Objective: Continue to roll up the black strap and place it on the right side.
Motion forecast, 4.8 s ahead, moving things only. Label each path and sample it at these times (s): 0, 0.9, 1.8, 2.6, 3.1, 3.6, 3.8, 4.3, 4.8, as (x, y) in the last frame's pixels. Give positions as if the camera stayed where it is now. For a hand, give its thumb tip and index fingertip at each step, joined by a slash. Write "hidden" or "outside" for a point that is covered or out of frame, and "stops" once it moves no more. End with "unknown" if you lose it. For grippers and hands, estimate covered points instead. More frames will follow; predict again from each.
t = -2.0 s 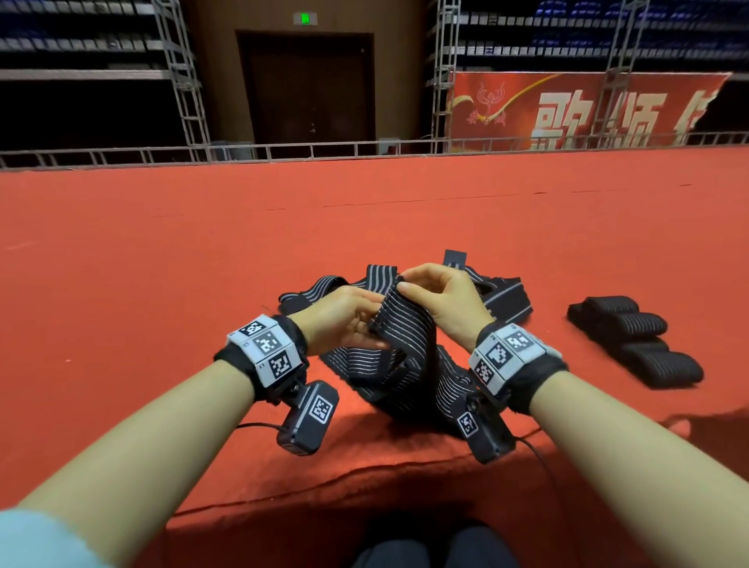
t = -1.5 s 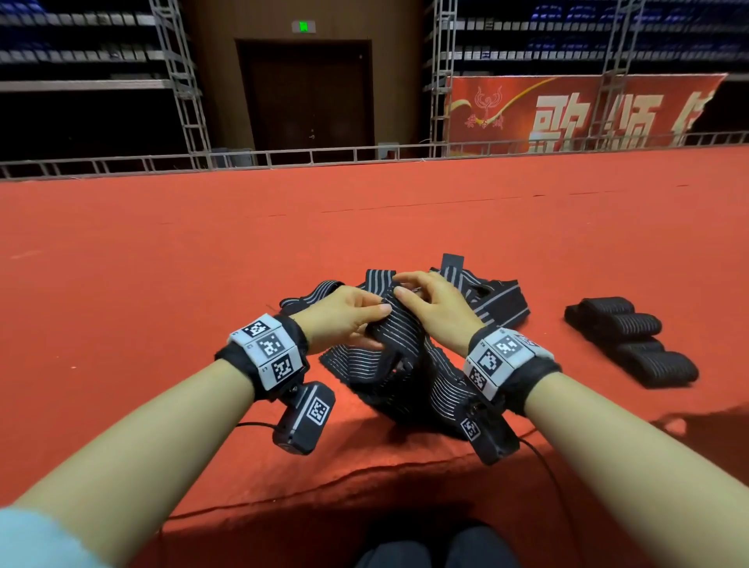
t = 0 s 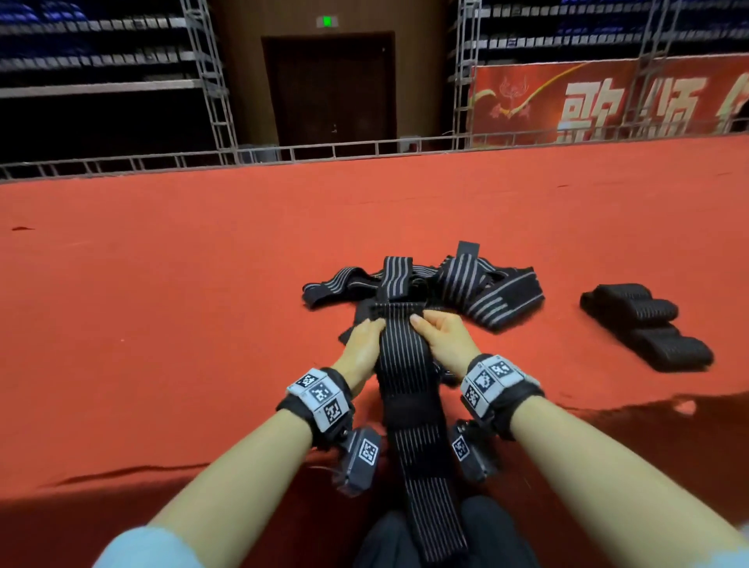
black pinstriped elastic strap: (412, 404) (413, 420) (412, 414) (412, 410) (412, 407) (410, 405) (408, 403) stops
left hand: (382, 319)/(402, 330) (387, 362)/(401, 350) (390, 352)/(396, 349) (395, 359)/(391, 340) (391, 359)/(402, 349) (392, 355)/(395, 343) (391, 355)/(393, 346) (391, 346)/(400, 349) (382, 351)/(389, 342)
right hand: (412, 319)/(409, 335) (422, 363)/(405, 349) (412, 354)/(407, 348) (410, 349)/(405, 349) (423, 359)/(412, 347) (421, 343)/(409, 343) (414, 352)/(404, 351) (418, 359)/(411, 343) (426, 346)/(409, 346)

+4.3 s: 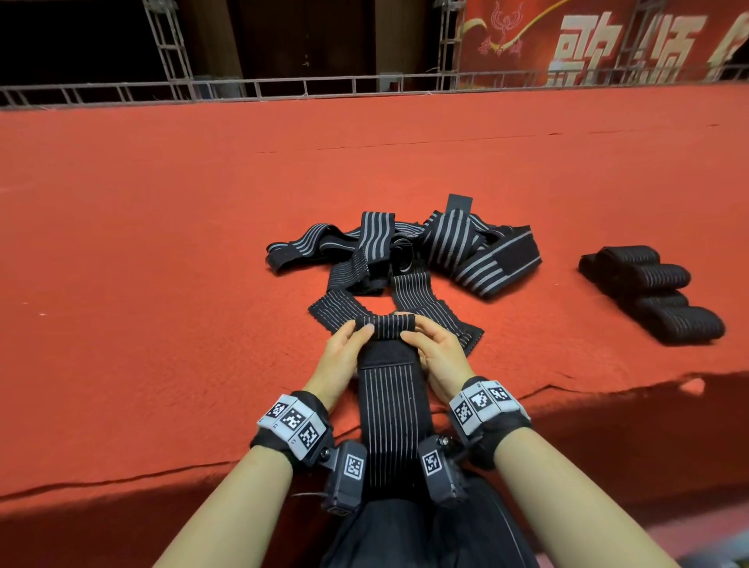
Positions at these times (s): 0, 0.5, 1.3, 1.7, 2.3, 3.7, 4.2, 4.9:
black pinstriped elastic strap: (391, 386) (387, 384) (390, 382) (387, 384) (380, 376) (391, 363) (392, 353) (387, 365)
left hand: (370, 324)/(381, 326) (359, 329)/(368, 318) (378, 335)/(376, 325) (377, 334)/(382, 325) (362, 323)/(363, 318) (384, 339)/(389, 354) (379, 354)/(371, 360) (375, 312)/(379, 351)
right hand: (401, 338)/(393, 319) (411, 323)/(391, 323) (395, 339)/(388, 324) (398, 354)/(389, 327) (401, 323)/(385, 328) (413, 322)/(404, 310) (410, 325)/(406, 312) (402, 347)/(403, 322)

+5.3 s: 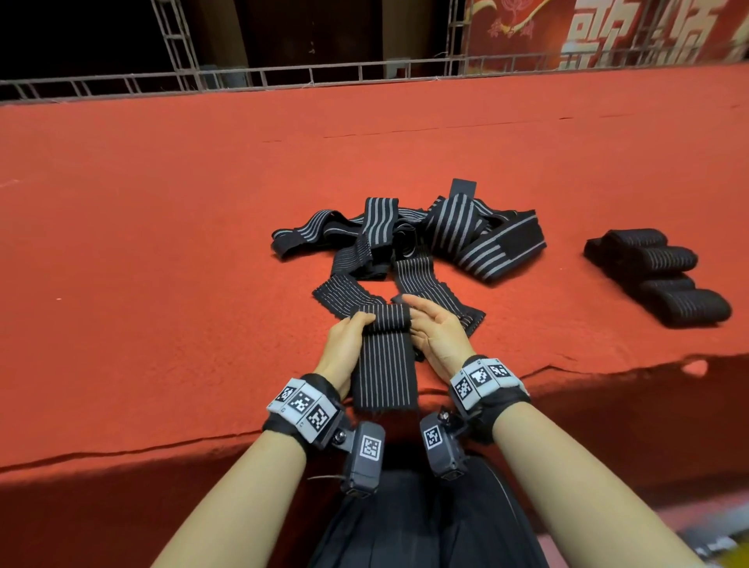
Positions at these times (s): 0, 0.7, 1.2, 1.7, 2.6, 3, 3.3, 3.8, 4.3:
black pinstriped elastic strap: (385, 348) (387, 334) (391, 332) (389, 328) (518, 261) (683, 257) (684, 267) (685, 282) (693, 278)
left hand: (372, 316)/(382, 323) (381, 320)/(387, 334) (377, 299)/(394, 323) (381, 321)/(385, 311) (514, 278)/(516, 258) (673, 277)/(677, 266) unknown
right hand: (404, 320)/(397, 301) (403, 319)/(398, 296) (405, 340)/(398, 312) (399, 313)/(394, 301) (540, 267)/(538, 241) (700, 257)/(695, 247) unknown

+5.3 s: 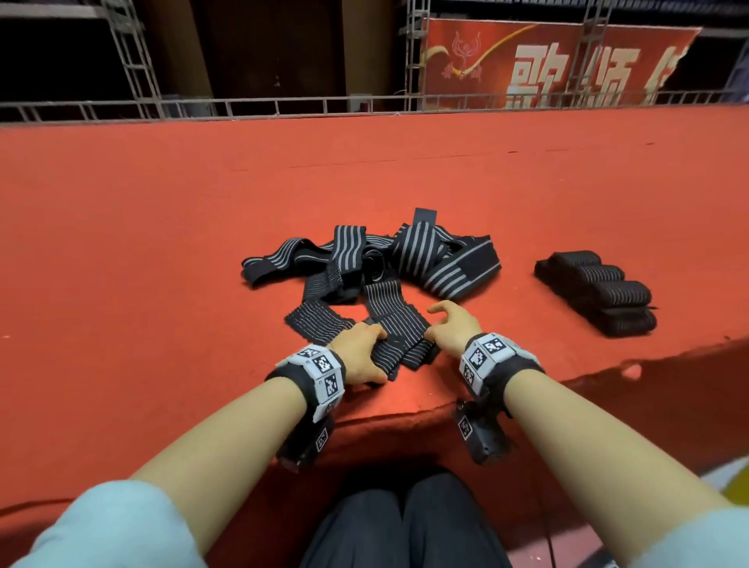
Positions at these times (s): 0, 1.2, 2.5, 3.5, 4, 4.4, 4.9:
black pinstriped elastic strap: (351, 340) (381, 348) (382, 318) (271, 224) (350, 313) (375, 319) (374, 315)
black pinstriped elastic strap: (396, 312) (466, 280) (438, 359) (453, 329) (429, 325) (436, 352) (436, 352)
left hand: (386, 376)/(381, 334) (396, 321)/(397, 328) (350, 337)/(344, 328) (179, 141)/(191, 146) (371, 254)/(377, 246) (399, 262)/(404, 257) (392, 257)/(395, 253)
right hand: (432, 334)/(426, 312) (514, 272)/(504, 278) (413, 300)/(413, 307) (492, 266)/(469, 296) (437, 258)/(427, 243) (420, 268)/(406, 250) (409, 265)/(396, 246)

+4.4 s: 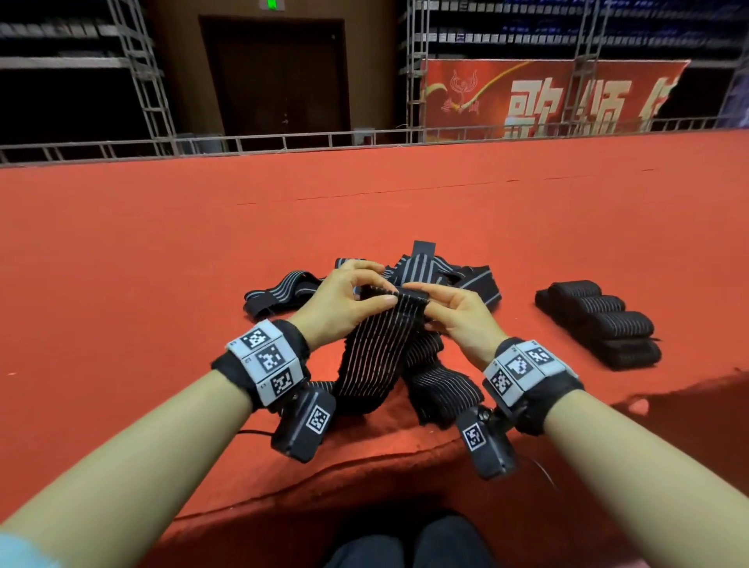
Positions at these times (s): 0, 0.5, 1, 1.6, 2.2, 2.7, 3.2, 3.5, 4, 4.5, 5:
black pinstriped elastic strap: (372, 355) (372, 351) (372, 350) (381, 290) (375, 239) (349, 236) (279, 143) (277, 205) (338, 332) (369, 395) (367, 420)
black pinstriped elastic strap: (438, 381) (438, 381) (438, 381) (438, 381) (438, 381) (416, 455) (416, 388) (421, 329) (411, 323) stops
left hand: (393, 300)/(398, 295) (387, 295)/(390, 291) (384, 295)/(376, 263) (370, 146)/(372, 159) outside (263, 31)/(251, 34) outside (223, 6)/(236, 28) (325, 156)/(343, 186) (339, 267)/(354, 280) (351, 346)/(357, 346)
right hand: (415, 304)/(401, 287) (404, 302)/(390, 284) (402, 287)/(386, 293) (400, 177)/(383, 165) outside/(363, 1) (395, 442)/(377, 408) (424, 367)/(423, 370) (413, 294)/(413, 295) (365, 149)/(352, 192) (368, 279)/(364, 288) (377, 352)/(364, 344)

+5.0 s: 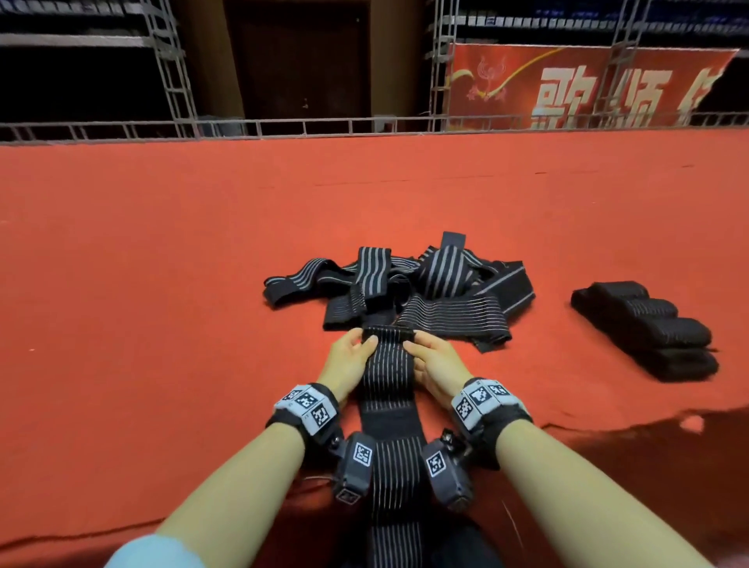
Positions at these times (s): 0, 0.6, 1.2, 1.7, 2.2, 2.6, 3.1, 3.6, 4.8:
left hand: (376, 340)/(382, 341) (378, 346)/(383, 340) (366, 361)/(377, 346) (367, 355)/(381, 354) (372, 361)/(380, 355) (361, 368)/(378, 357) (372, 361)/(377, 348) (369, 362)/(377, 356) (376, 362)/(384, 359)
right hand: (403, 348)/(390, 339) (408, 355)/(396, 343) (395, 359)/(385, 350) (404, 350)/(393, 352) (398, 358)/(388, 352) (409, 370)/(392, 357) (399, 363)/(393, 349) (396, 362)/(387, 352) (397, 370)/(390, 349)

